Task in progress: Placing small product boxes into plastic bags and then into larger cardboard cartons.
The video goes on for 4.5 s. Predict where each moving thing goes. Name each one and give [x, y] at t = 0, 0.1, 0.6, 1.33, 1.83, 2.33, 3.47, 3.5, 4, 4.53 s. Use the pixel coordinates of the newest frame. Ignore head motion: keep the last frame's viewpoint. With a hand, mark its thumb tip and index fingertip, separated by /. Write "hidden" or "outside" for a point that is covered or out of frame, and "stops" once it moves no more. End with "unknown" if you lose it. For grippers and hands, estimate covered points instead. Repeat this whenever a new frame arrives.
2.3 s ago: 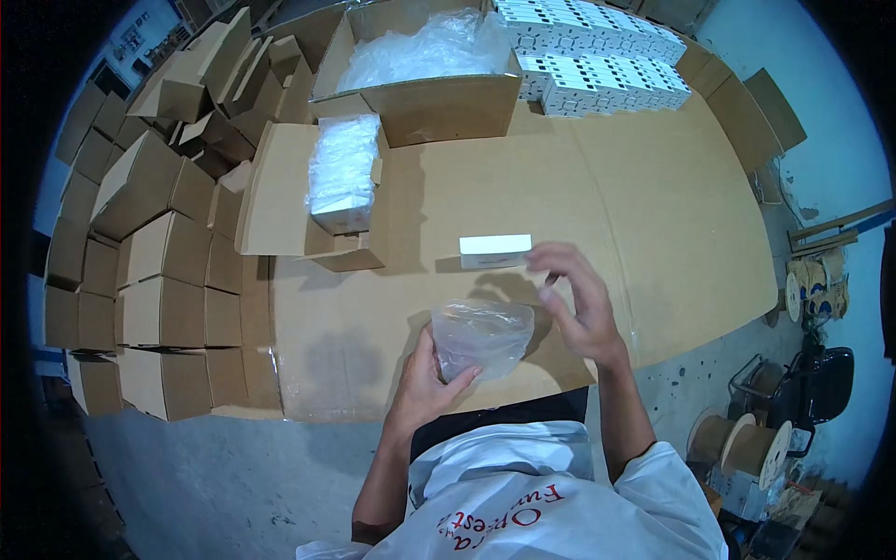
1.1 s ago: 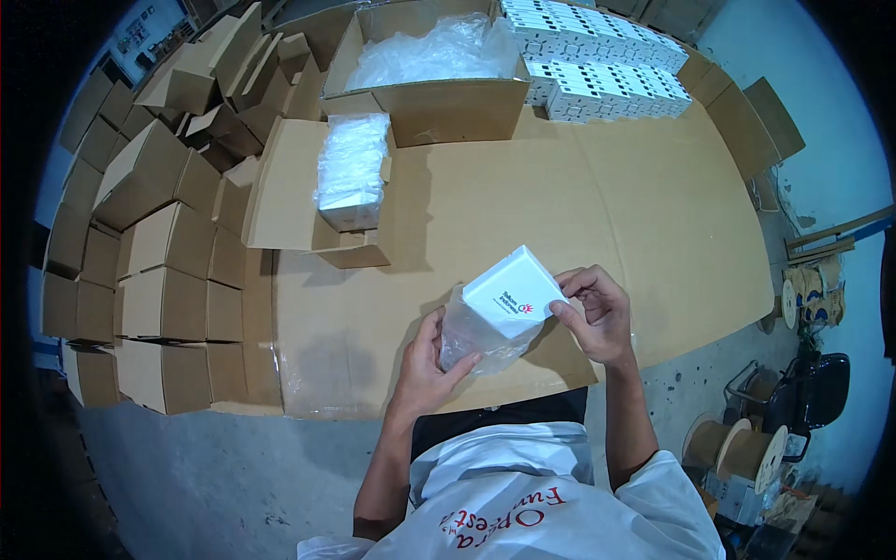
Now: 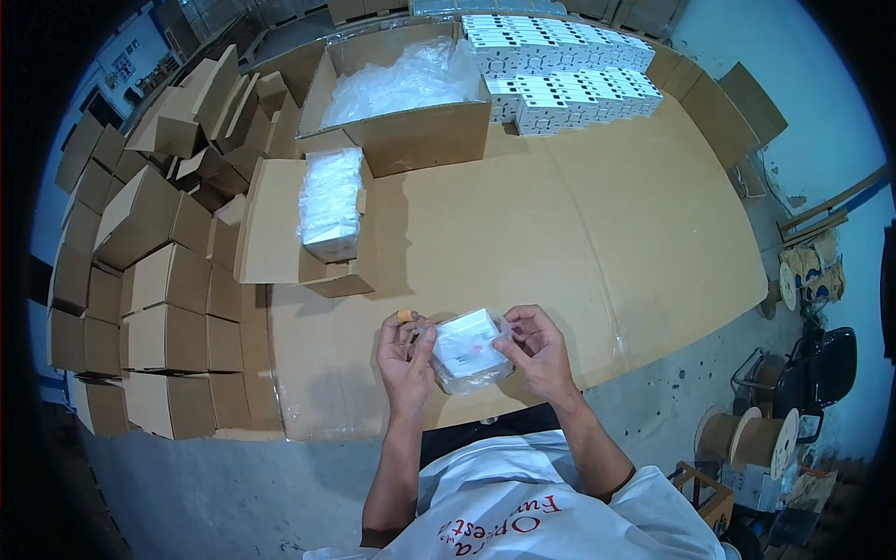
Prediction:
small white product box: [469, 344] [470, 348] [472, 324] [472, 328] [464, 317] [458, 347] [320, 264] [320, 265] [326, 265] [332, 249]
clear plastic bag: [470, 354] [472, 357] [473, 321] [469, 327] [464, 311] [464, 345] [325, 259] [325, 260] [328, 261] [332, 247]
left hand: [429, 331]/[410, 313] [432, 329]/[414, 311] [424, 323]/[406, 311] [443, 332]/[445, 326] [419, 300]/[425, 296] [421, 375]/[410, 347] [369, 367]/[350, 342] [369, 367]/[350, 342] [374, 357]/[355, 332] [422, 322]/[409, 293]
right hand: [494, 344]/[504, 319] [497, 343]/[503, 325] [515, 323]/[515, 313] [496, 333]/[491, 318] [502, 315]/[483, 303] [468, 362]/[462, 344] [310, 279]/[296, 260] [311, 280]/[294, 263] [320, 275]/[298, 259] [502, 335]/[502, 298]

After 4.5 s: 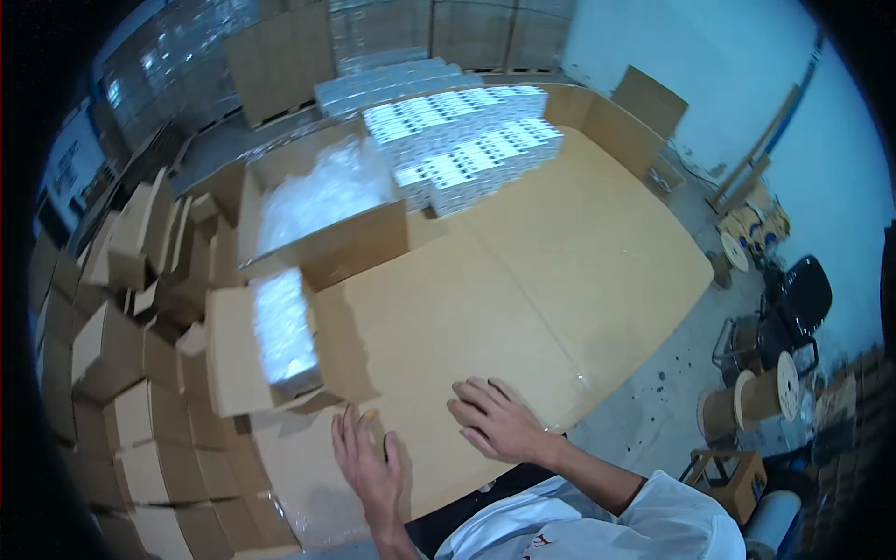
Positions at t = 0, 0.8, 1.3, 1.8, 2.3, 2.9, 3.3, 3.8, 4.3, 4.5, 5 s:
small white product box: hidden hidden [459, 208] [453, 341] [429, 358] [432, 371] stops
clear plastic bag: hidden hidden hidden hidden hidden hidden hidden hidden [296, 330] [396, 439] [445, 450]
left hand: [391, 441]/[371, 419] [407, 405]/[392, 386] [398, 432]/[382, 414] [427, 356]/[443, 356] [414, 387]/[402, 366] [375, 467]/[354, 442] [278, 251]/[283, 228] [278, 172]/[277, 166] [266, 358]/[254, 349] [375, 450]/[351, 433] [444, 471]/[419, 453]
right hand: [465, 433]/[454, 402] [489, 184]/[480, 162] [484, 206]/[473, 190] [484, 350]/[479, 330] [455, 368]/[460, 349] [470, 426]/[462, 391] [487, 411]/[479, 377] [496, 390]/[488, 360] [497, 430]/[490, 398] [493, 439]/[486, 409] [482, 447]/[485, 434]

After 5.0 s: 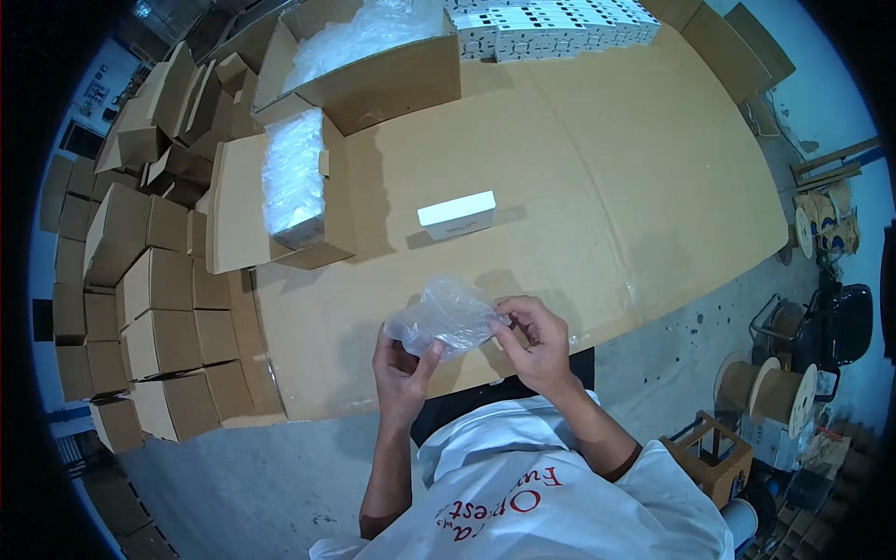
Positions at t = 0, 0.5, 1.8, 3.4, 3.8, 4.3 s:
small white product box: [458, 216] [458, 216] [458, 216] [465, 241] [468, 254] [462, 275]
clear plastic bag: [445, 318] [437, 322] [451, 350] [416, 322] stops
left hand: [439, 345]/[414, 316] [421, 353]/[385, 317] [442, 342]/[435, 307] [410, 350]/[389, 314] stops
right hand: [491, 326]/[499, 310] [494, 317]/[497, 309] [482, 334]/[482, 319] [479, 261]/[493, 250] [484, 268]/[500, 257] [479, 280]/[492, 265]

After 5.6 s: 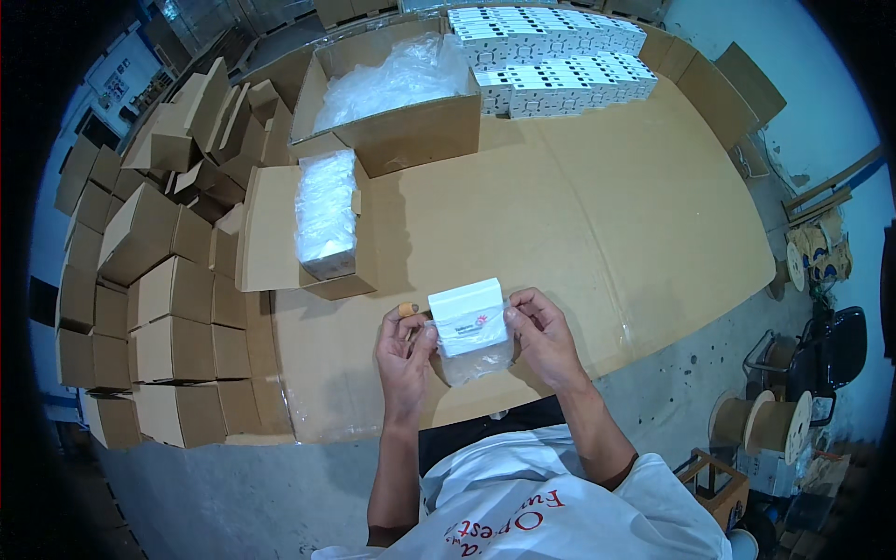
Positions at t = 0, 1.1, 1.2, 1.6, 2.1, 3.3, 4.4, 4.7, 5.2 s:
small white product box: [469, 318] [472, 315] [473, 315] [465, 308] [469, 336] [312, 297] [332, 271] stops
clear plastic bag: [473, 347] [471, 317] [472, 316] [466, 301] [472, 333] [315, 293] [332, 269] stops
left hand: [429, 328]/[413, 305] [452, 325]/[450, 306] [448, 319]/[448, 307] [421, 290]/[425, 284] [431, 359]/[420, 336] [346, 369]/[330, 352] [375, 335]/[359, 311] [411, 333]/[398, 307] [466, 291]/[459, 269]
right hand: [506, 314]/[506, 308] [495, 321]/[488, 303] [497, 316]/[492, 305] [495, 298]/[480, 290] [472, 353]/[466, 326] [305, 317]/[286, 309] [338, 295]/[332, 273] [492, 317]/[485, 286] [617, 104]/[616, 73]

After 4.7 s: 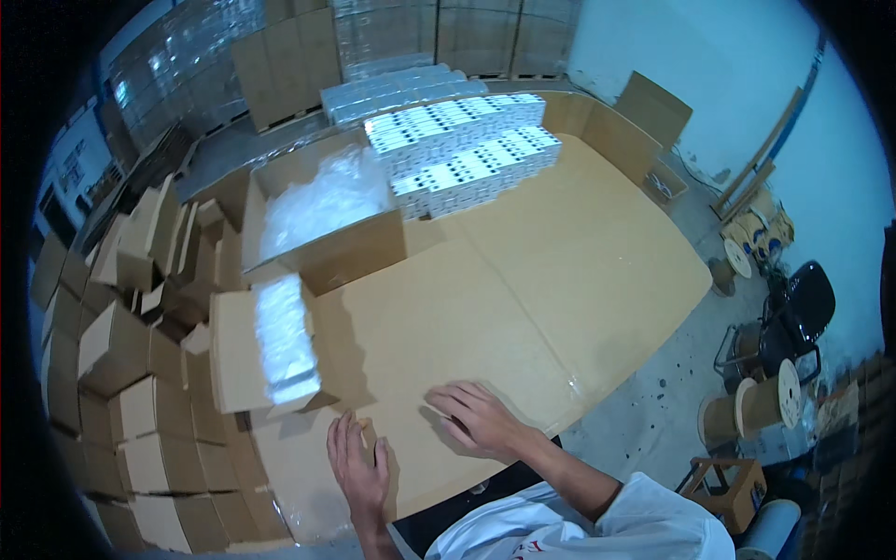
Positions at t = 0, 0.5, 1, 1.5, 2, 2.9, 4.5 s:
small white product box: hidden hidden [509, 186] [447, 321] [418, 368] stops
left hand: [377, 447]/[361, 427] [416, 406]/[405, 389] [406, 413]/[397, 396] [423, 335]/[438, 334] [404, 392]/[392, 369] [322, 230]/[307, 214] [408, 473]/[392, 458]
right hand: [441, 425]/[429, 401] [523, 198]/[518, 168] [530, 189]/[520, 174] [476, 333]/[470, 313] [441, 376]/[450, 364] [489, 418]/[484, 385] [451, 451]/[443, 432]

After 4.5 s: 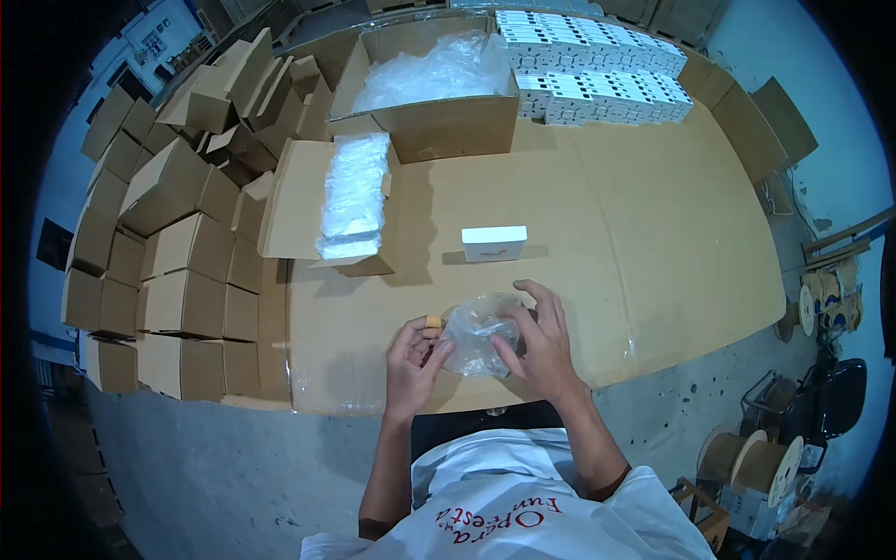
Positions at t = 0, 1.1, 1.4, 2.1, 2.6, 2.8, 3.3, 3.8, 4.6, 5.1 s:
small white product box: [494, 244] [494, 244] [494, 244] [494, 244] [519, 228] [507, 255] [499, 290] [482, 301] [484, 302] [475, 292]
clear plastic bag: [479, 336] [487, 356] [473, 358] [471, 326] [467, 327] [468, 328] [465, 333] [464, 341] [477, 332] [479, 322]
left hand: [449, 345]/[438, 325] [469, 352]/[472, 326] [466, 353]/[465, 326] [463, 359]/[429, 304] [458, 356]/[437, 307] [460, 356]/[441, 309] [461, 358]/[444, 313] [465, 356]/[447, 310] [466, 319]/[460, 295] [455, 307]/[439, 280]
right hand: [505, 336]/[507, 310] [504, 350]/[502, 336] [506, 357]/[507, 335] [519, 288]/[524, 257] [538, 257]/[553, 238] [533, 277]/[550, 260] [530, 297]/[542, 280] [514, 306]/[522, 289] [517, 306]/[520, 282] [515, 307]/[519, 292]

